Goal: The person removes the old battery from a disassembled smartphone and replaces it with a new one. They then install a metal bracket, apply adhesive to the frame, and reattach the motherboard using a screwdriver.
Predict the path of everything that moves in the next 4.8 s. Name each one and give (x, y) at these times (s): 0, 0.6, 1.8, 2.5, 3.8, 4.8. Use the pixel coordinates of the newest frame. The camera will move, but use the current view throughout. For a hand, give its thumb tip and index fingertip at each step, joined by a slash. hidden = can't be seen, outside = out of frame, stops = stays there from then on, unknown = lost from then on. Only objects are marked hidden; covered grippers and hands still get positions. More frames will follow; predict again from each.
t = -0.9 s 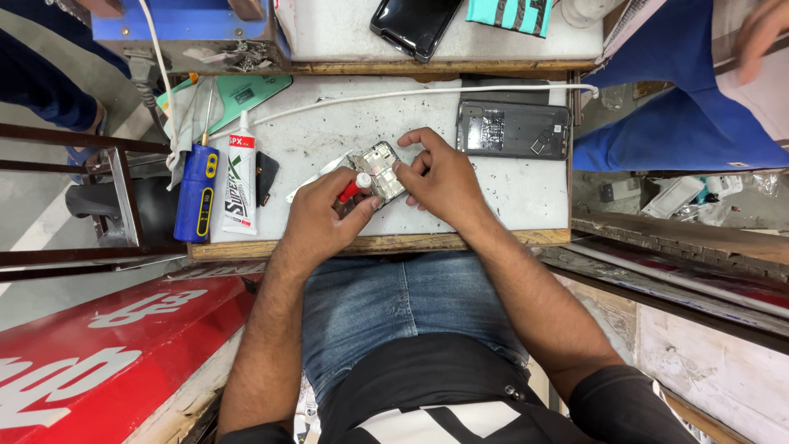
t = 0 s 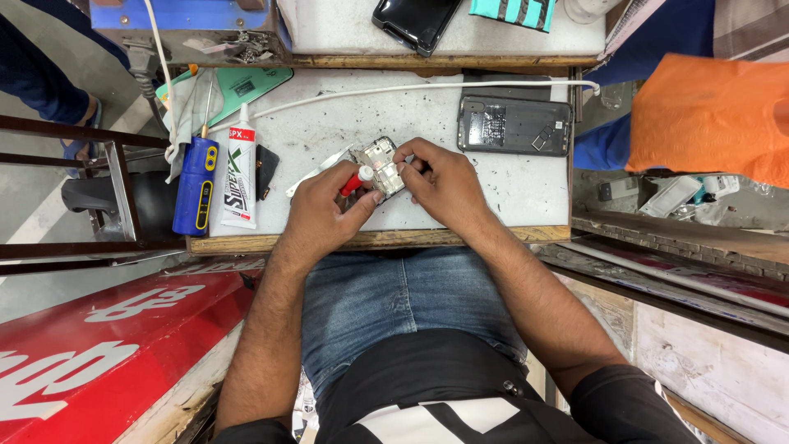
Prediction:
red screwdriver with white cap: (355, 181) (357, 182) (360, 182) (361, 181) (370, 188) (369, 187)

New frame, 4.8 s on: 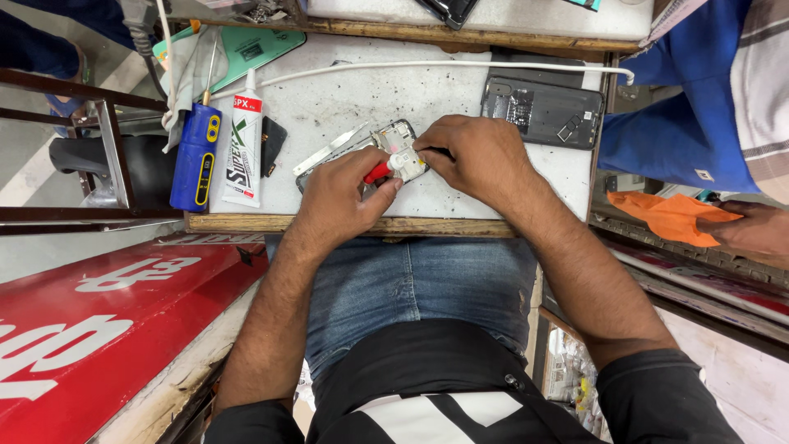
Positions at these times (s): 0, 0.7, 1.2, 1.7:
red screwdriver with white cap: (381, 170) (383, 162) (401, 156) (382, 165)
thin metal shield plate: (408, 164) (451, 167) (439, 151) (444, 154)
left hand: (399, 184)/(387, 163) (402, 184)/(393, 145) (408, 177)/(394, 140) (386, 208)/(369, 149)

